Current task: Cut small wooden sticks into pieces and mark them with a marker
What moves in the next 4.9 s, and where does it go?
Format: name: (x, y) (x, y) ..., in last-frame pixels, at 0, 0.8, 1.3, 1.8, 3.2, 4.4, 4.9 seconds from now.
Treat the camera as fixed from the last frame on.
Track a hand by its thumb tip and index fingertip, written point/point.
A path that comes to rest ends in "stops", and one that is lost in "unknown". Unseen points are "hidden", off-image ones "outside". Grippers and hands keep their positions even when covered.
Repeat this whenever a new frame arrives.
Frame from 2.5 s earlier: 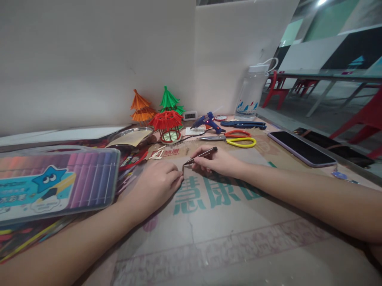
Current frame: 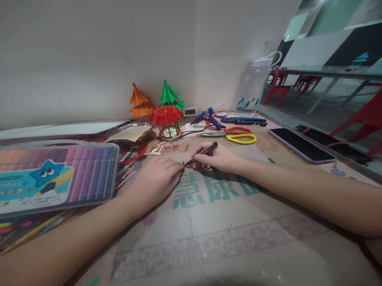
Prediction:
brown marker pen: (201, 154) (205, 145) (208, 144) (207, 144) (202, 153) (204, 153) (205, 155)
short wooden stick piece: (183, 164) (187, 158) hidden hidden hidden hidden hidden
left hand: (182, 173)/(184, 170) (181, 170)/(189, 161) (180, 148)/(184, 140) (162, 141)/(160, 143) (183, 175)/(183, 177) (184, 182)/(192, 177) (184, 182)/(192, 177)
right hand: (193, 158)/(193, 158) (198, 147)/(198, 148) (199, 145)/(200, 146) (199, 146)/(199, 148) (193, 158)/(189, 158) (193, 154)/(196, 157) (193, 157)/(197, 160)

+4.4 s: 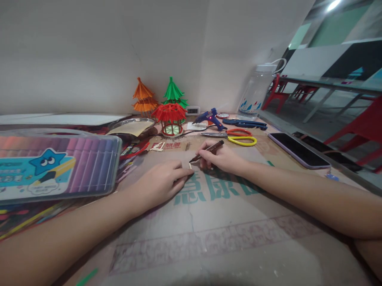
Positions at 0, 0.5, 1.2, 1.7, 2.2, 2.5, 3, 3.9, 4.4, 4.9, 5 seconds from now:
left hand: (185, 179)/(193, 175) (185, 179)/(193, 175) (185, 172)/(192, 166) (185, 173)/(193, 165) (188, 172)/(193, 165) (187, 174)/(193, 164) (186, 173)/(192, 165) stops
right hand: (196, 152)/(199, 155) (196, 155)/(199, 158) (197, 157)/(199, 159) (200, 149)/(198, 158) (202, 146)/(203, 155) (206, 141)/(207, 151) (201, 155)/(204, 163) (195, 160)/(201, 161) stops

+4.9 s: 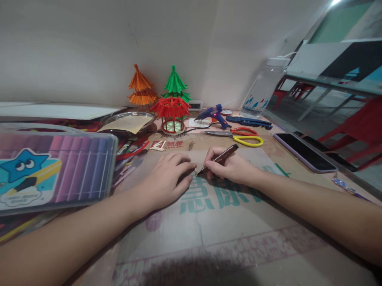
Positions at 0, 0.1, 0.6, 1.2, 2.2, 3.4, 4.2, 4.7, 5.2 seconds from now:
left hand: (191, 176)/(196, 170) (191, 175)/(196, 171) (191, 176)/(196, 170) (193, 183)/(196, 181) (193, 183)/(197, 181) stops
right hand: (202, 164)/(208, 166) (202, 164)/(208, 165) (201, 164)/(206, 164) (202, 159)/(207, 160) (201, 157)/(205, 159) (202, 154)/(206, 157) (202, 158)/(207, 161) stops

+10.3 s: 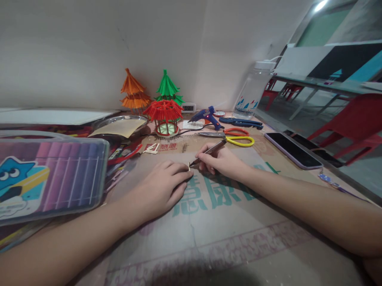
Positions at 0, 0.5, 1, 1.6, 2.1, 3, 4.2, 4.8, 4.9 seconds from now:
left hand: (187, 184)/(194, 177) (187, 183)/(194, 177) (186, 184)/(194, 177) (185, 181)/(189, 160) (186, 181)/(192, 166) (186, 181)/(196, 173) (187, 183)/(199, 175) stops

